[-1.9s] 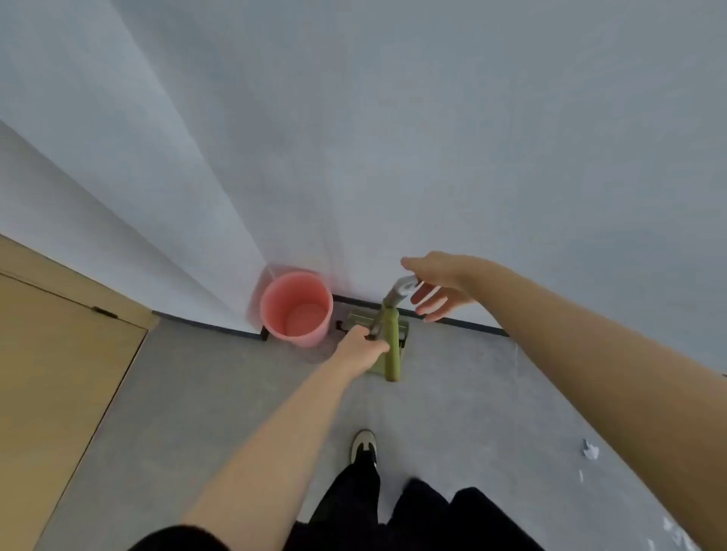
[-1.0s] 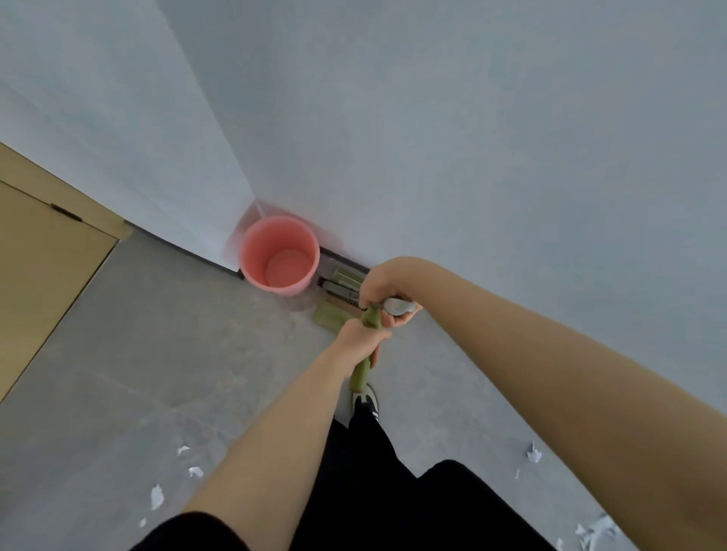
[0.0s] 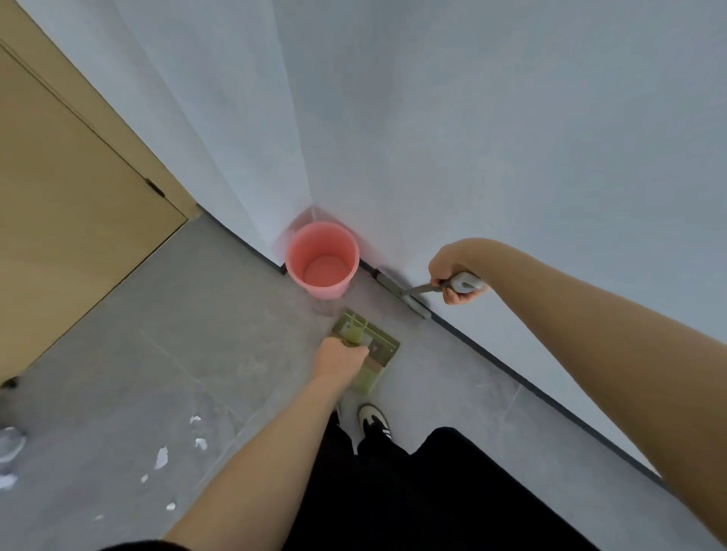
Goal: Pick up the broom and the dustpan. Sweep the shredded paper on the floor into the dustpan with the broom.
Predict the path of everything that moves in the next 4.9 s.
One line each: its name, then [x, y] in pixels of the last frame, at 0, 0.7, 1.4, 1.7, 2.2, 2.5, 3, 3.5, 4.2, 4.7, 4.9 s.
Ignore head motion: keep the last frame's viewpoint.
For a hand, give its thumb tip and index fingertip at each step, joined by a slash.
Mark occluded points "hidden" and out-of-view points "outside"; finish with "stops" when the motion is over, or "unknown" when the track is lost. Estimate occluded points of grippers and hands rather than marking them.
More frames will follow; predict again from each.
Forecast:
green long-handled dustpan: [363, 345] [293, 432] outside outside outside outside outside outside outside outside outside
gray broom: [423, 290] [381, 351] [222, 479] [159, 510] [151, 532] [126, 533] [81, 501] outside outside outside outside
left hand: [367, 350]/[360, 358] [271, 451]/[268, 468] outside outside outside outside outside outside outside outside outside
right hand: [448, 283]/[441, 286] [396, 343]/[390, 342] [224, 477]/[230, 484] [164, 537]/[174, 513] [151, 537]/[174, 509] [134, 530]/[130, 531] [88, 490]/[71, 509] outside outside outside outside

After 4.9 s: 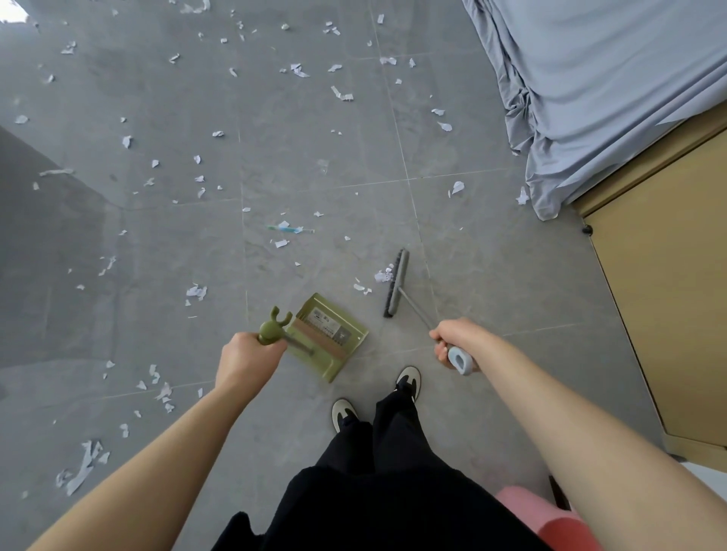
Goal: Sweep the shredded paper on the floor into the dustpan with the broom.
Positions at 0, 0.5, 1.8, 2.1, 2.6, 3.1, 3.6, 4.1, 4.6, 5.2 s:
green long-handled dustpan: [318, 339] [334, 315] [380, 266] [399, 228] [418, 147] [413, 91] [392, 60] [342, 15] [328, 24] [355, 11]
gray broom: [419, 314] [440, 279] [488, 264] [530, 256] [542, 198] [505, 107] [484, 57] [435, 69] [400, 83] [453, 44]
left hand: [276, 344]/[269, 362] [297, 323]/[294, 339] [344, 276]/[341, 293] [367, 243]/[364, 260] [385, 152]/[382, 166] [380, 96]/[378, 109] [357, 64]/[360, 79] [321, 20]/[329, 37] [304, 34]/[310, 50] [327, 18]/[330, 38]
right hand: [438, 342]/[432, 338] [465, 312]/[458, 312] [521, 292]/[516, 288] [551, 276]/[551, 269] [552, 210]/[554, 199] [510, 120]/[512, 109] [498, 73]/[496, 65] [460, 70]/[460, 69] [427, 91]/[423, 81] [480, 49]/[478, 43]

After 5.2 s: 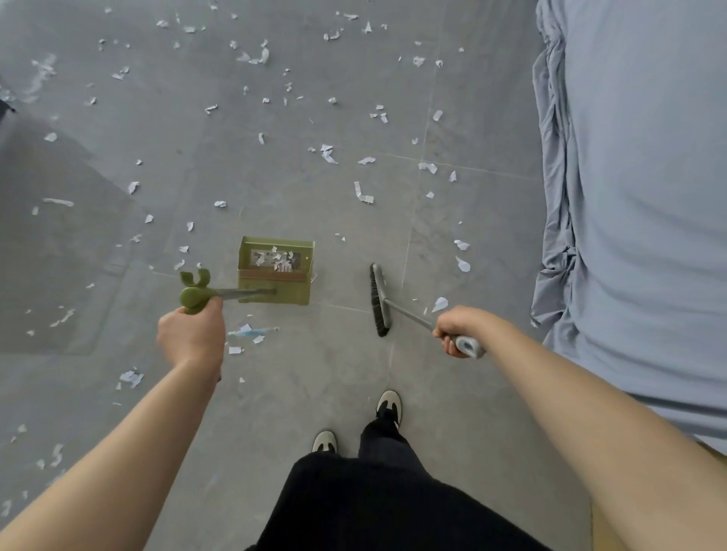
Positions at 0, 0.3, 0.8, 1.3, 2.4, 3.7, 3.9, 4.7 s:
green long-handled dustpan: [270, 276] [306, 272] [351, 263] [360, 203] [307, 93] [421, 122] [439, 129] [462, 127]
gray broom: [412, 317] [449, 310] [518, 311] [462, 277] [331, 210] [502, 188] [524, 183] [555, 175]
left hand: [213, 299]/[214, 320] [249, 291]/[248, 311] [296, 270]/[294, 292] [306, 199]/[301, 215] [258, 99]/[251, 116] [372, 112]/[365, 127] [387, 117]/[378, 135] [417, 115]/[409, 128]
right hand: [446, 336]/[440, 335] [475, 338]/[468, 333] [523, 338]/[525, 337] [458, 290]/[457, 278] [354, 237]/[355, 234] [538, 209]/[539, 202] [555, 211]/[554, 201] [559, 198]/[560, 190]

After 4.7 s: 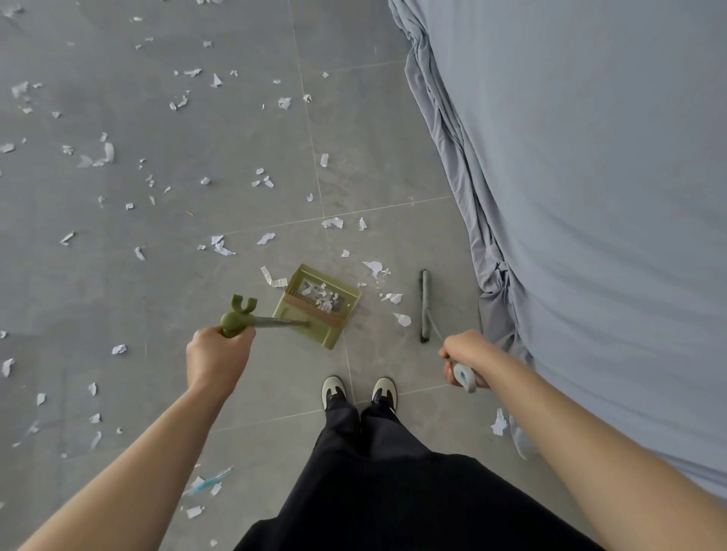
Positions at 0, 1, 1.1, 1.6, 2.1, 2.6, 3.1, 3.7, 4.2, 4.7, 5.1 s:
green long-handled dustpan: [310, 310] [301, 303] [300, 303] [291, 317] [295, 309] [334, 311] [353, 314] [305, 299] [239, 298] [212, 273] [192, 246]
gray broom: [436, 331] [398, 282] [387, 291] [367, 308] [439, 332] [519, 426] [522, 463] [422, 363] [374, 306] [374, 266] [308, 205]
left hand: [245, 328]/[241, 350] [257, 315]/[252, 333] [260, 316]/[256, 333] [251, 328]/[246, 350] [255, 331]/[248, 348] [290, 317]/[285, 332] [303, 311]/[294, 326] [260, 305]/[253, 323] [193, 307]/[189, 326] [160, 290]/[159, 314] [133, 274]/[138, 296]
right hand: [449, 359]/[446, 355] [443, 316]/[435, 317] [430, 322]/[425, 318] [415, 336]/[414, 333] [482, 366]/[476, 361] [557, 475]/[553, 476] [536, 522]/[534, 531] [426, 391]/[429, 386] [390, 338]/[396, 337] [384, 285]/[379, 280] [325, 221]/[320, 215]

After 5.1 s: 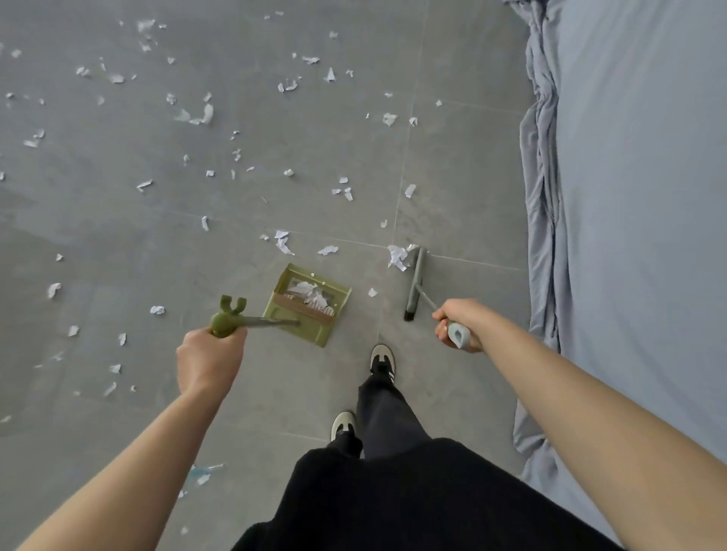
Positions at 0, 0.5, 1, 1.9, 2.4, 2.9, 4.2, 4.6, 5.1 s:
green long-handled dustpan: [301, 308] [238, 304] [214, 309] [287, 246] [298, 213] [240, 210] [262, 169] [333, 132] [365, 114]
gray broom: [428, 300] [369, 274] [334, 299] [420, 258] [421, 215] [346, 196] [366, 148] [444, 124] [476, 119]
left hand: [238, 325]/[236, 349] [183, 332]/[191, 357] [159, 342]/[170, 365] [233, 271]/[239, 296] [240, 236]/[242, 259] [185, 226]/[190, 248] [219, 185]/[224, 205] [287, 146]/[290, 166] [320, 118]/[318, 134]
right hand: [439, 323]/[439, 318] [398, 294]/[398, 289] [377, 306]/[377, 301] [472, 260]/[475, 254] [466, 239]/[465, 244] [389, 208]/[385, 205] [402, 154]/[401, 148] [490, 134]/[492, 123] [521, 133]/[522, 134]

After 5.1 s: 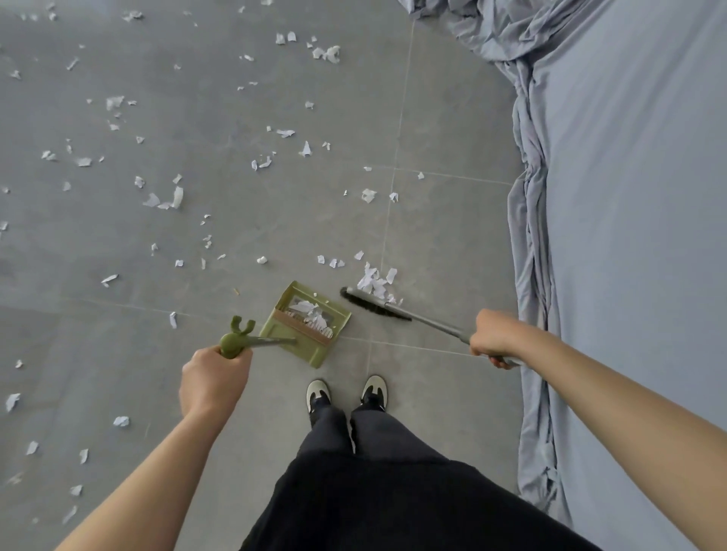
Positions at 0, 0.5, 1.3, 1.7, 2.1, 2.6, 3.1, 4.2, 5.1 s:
green long-handled dustpan: [300, 326] [285, 284] [251, 243] [247, 244] [246, 244] [244, 243] [253, 229] [279, 131] [290, 55]
gray broom: [432, 324] [429, 279] [361, 234] [384, 244] [360, 266] [302, 264] [306, 248] [407, 134] [423, 76]
left hand: [242, 346]/[239, 369] [229, 297]/[223, 315] [196, 244]/[188, 259] [195, 244]/[186, 257] [193, 245]/[184, 257] [202, 240]/[195, 254] [207, 232]/[198, 247] [238, 138]/[244, 157] [239, 62]/[240, 73]
right hand: [483, 351]/[484, 354] [464, 316]/[467, 313] [400, 268]/[394, 275] [418, 278]/[409, 277] [379, 303]/[376, 302] [337, 303]/[333, 305] [344, 285]/[344, 287] [441, 150]/[442, 141] [440, 92]/[434, 85]

